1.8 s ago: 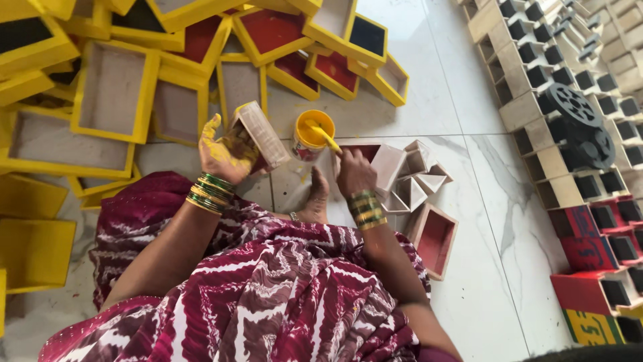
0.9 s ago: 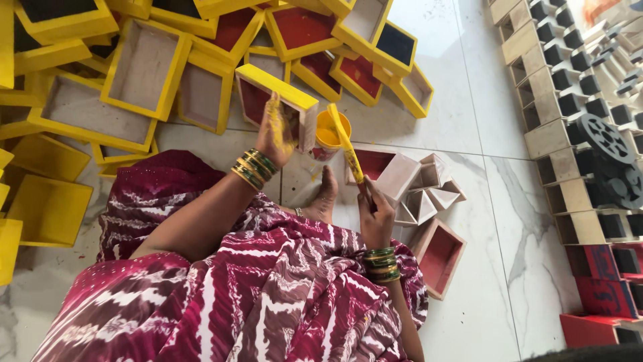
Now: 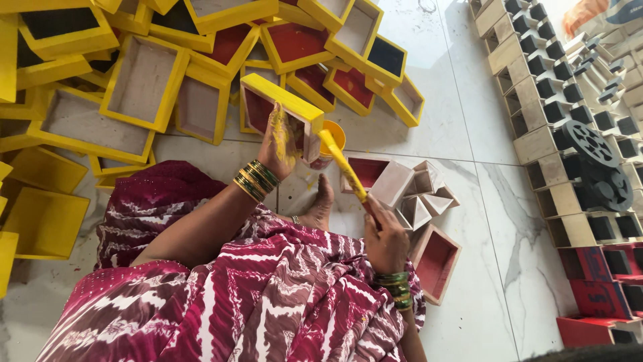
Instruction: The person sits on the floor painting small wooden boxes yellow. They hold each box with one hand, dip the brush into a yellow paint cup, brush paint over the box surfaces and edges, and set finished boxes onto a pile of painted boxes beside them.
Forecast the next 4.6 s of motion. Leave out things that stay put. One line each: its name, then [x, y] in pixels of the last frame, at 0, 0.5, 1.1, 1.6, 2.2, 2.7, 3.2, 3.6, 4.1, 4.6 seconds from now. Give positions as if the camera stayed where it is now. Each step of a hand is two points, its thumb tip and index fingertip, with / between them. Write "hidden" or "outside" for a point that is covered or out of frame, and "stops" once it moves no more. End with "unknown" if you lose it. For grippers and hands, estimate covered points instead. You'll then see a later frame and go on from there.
wooden box with red interior and yellow sides: [281, 115] [280, 115] [273, 109] [267, 107] [274, 113] [280, 114] [270, 106] stops
paintbrush with red handle: [350, 175] [353, 186] [351, 183] [337, 161] [356, 162] [333, 141] [339, 192] [334, 166] [350, 185] [343, 174]
left hand: [274, 106]/[301, 97] [272, 110]/[302, 102] [274, 120]/[297, 113] [280, 136]/[290, 119] [280, 140]/[294, 125] [290, 150]/[295, 130] [283, 140]/[286, 120] [284, 141]/[287, 121] [281, 137]/[285, 118] [285, 142]/[287, 121]
right hand: [368, 215]/[372, 191] [372, 227]/[375, 202] [371, 228]/[374, 204] [365, 207]/[364, 178] [375, 228]/[380, 206] [364, 186]/[365, 175] [369, 231]/[370, 218] [362, 204]/[364, 192] [379, 223]/[379, 212] [372, 210]/[373, 198]

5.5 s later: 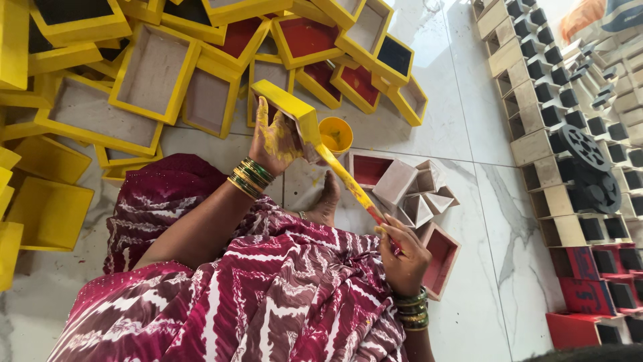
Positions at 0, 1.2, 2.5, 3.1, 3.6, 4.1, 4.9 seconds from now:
wooden box with red interior and yellow sides: [286, 116] [290, 133] [284, 131] [284, 133] [292, 138] [292, 139] [288, 133]
paintbrush with red handle: [356, 191] [368, 188] [338, 144] [351, 168] [352, 168] [354, 171] [365, 182]
left hand: [257, 99]/[301, 97] [244, 105]/[292, 109] [254, 114]/[292, 117] [255, 119]/[288, 118] [263, 125]/[295, 121] [266, 128]/[294, 122] [263, 126]/[290, 117]
right hand: [384, 232]/[385, 224] [393, 236]/[394, 226] [344, 148]/[345, 147] [365, 194]/[367, 187] [364, 198]/[364, 182] [367, 200]/[366, 188] [382, 212]/[382, 202]

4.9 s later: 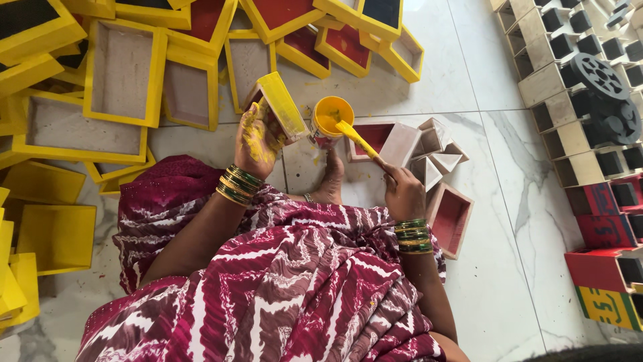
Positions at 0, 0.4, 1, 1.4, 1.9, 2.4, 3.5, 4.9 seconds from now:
wooden box with red interior and yellow sides: [276, 109] [277, 109] [279, 110] [278, 110] [281, 112] [282, 114] [280, 122] [284, 122]
paintbrush with red handle: [365, 147] [368, 149] [372, 148] [374, 159] [367, 157] [366, 160] [339, 135] [356, 180]
left hand: [249, 105]/[275, 91] [250, 106]/[275, 91] [253, 109]/[279, 94] [252, 107]/[277, 94] [254, 108]/[281, 96] [256, 109]/[284, 99] [266, 113]/[289, 104] [266, 112]/[296, 104]
right hand: [386, 174]/[385, 164] [393, 181]/[391, 167] [399, 182]/[400, 169] [400, 190]/[400, 176] [396, 184]/[388, 177] [386, 191]/[387, 184] [367, 178]/[370, 157] [390, 215]/[386, 193]

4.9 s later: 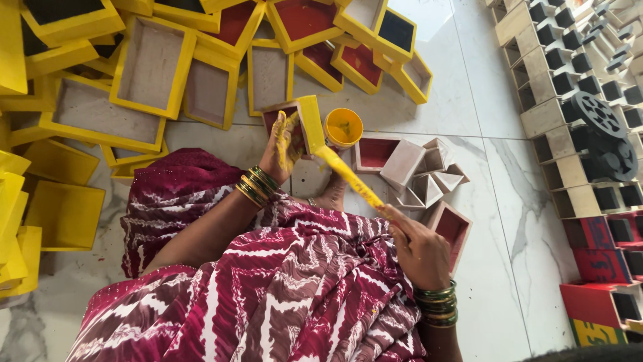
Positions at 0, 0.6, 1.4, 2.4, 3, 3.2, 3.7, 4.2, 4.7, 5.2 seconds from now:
wooden box with red interior and yellow sides: [295, 127] [290, 118] [293, 120] [292, 120] [295, 114] [296, 114] [297, 114] [299, 115] [302, 121] [309, 133]
paintbrush with red handle: [360, 187] [352, 185] [363, 186] [356, 191] [365, 184] [363, 184] [366, 182] [371, 179] [377, 172] [356, 157]
left hand: [280, 115]/[309, 111] [277, 107]/[300, 98] [282, 113]/[303, 102] [282, 115]/[299, 104] [283, 113]/[299, 100] [288, 111]/[304, 99] [287, 113]/[302, 99] [287, 112]/[305, 98] [295, 115]/[308, 106] [306, 127]/[321, 115]
right hand: [390, 224]/[388, 202] [382, 224]/[381, 202] [390, 232]/[389, 208] [386, 235]/[383, 212] [392, 232]/[391, 211] [388, 227]/[387, 206] [389, 227]/[388, 208] [395, 227]/[395, 206] [401, 222]/[403, 201] [379, 196]/[379, 173]

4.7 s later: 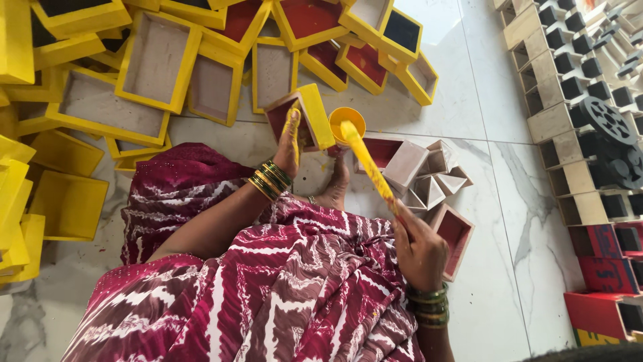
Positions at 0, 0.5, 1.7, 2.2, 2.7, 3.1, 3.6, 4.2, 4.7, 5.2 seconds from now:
wooden box with red interior and yellow sides: [300, 119] [307, 131] [291, 114] [283, 123] [288, 123] [282, 116] [290, 125] [289, 126] [282, 121] [289, 138]
paintbrush with red handle: [373, 171] [351, 155] [393, 174] [374, 173] [347, 157] [343, 179] [336, 173] [334, 176] [358, 185] [358, 187]
left hand: [294, 113]/[307, 104] [304, 124]/[320, 113] [265, 98]/[285, 95] [261, 112]/[277, 110] [272, 115]/[292, 111] [273, 113]/[288, 105] [262, 108]/[286, 102] [260, 110]/[284, 102] [258, 110]/[268, 102] [285, 123]/[284, 107]
right hand: [395, 221]/[399, 201] [374, 195]/[374, 171] [391, 222]/[399, 206] [379, 219]/[381, 208] [362, 202]/[370, 179] [371, 223]/[370, 195] [355, 216]/[356, 193] [354, 217]/[352, 194] [378, 233]/[380, 210] [369, 230]/[377, 209]

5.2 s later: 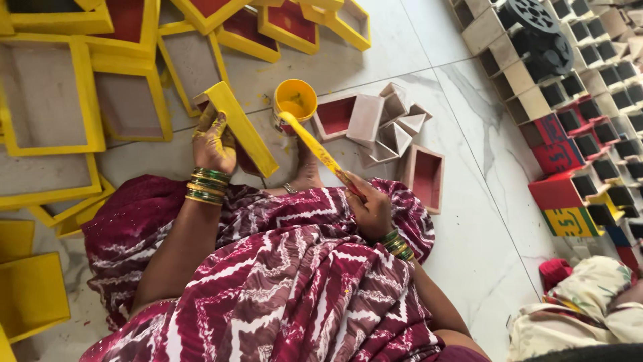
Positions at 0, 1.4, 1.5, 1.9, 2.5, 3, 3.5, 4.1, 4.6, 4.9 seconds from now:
wooden box with red interior and yellow sides: [235, 129] [227, 116] [228, 116] [225, 119] [223, 117] [219, 115] [230, 121] [232, 123] [231, 124] [227, 126]
paintbrush with red handle: [323, 156] [314, 166] [319, 162] [290, 160] [300, 152] [310, 170] [321, 154] [313, 163] [299, 148] [305, 164]
left hand: [224, 114]/[217, 98] [209, 107]/[208, 98] [208, 108]/[206, 99] [211, 111]/[204, 101] [207, 108]/[202, 98] [201, 108]/[199, 100] [207, 111]/[217, 104] [200, 112]/[214, 104] [212, 114]/[234, 109] [212, 115]/[233, 110]
right hand: [348, 193]/[349, 171] [351, 193]/[339, 176] [355, 193]/[346, 174] [326, 189]/[314, 173] [333, 184]/[324, 166] [349, 199]/[338, 179] [351, 192]/[351, 169] [347, 197]/[344, 177] [334, 186]/[332, 164] [346, 197]/[339, 179]

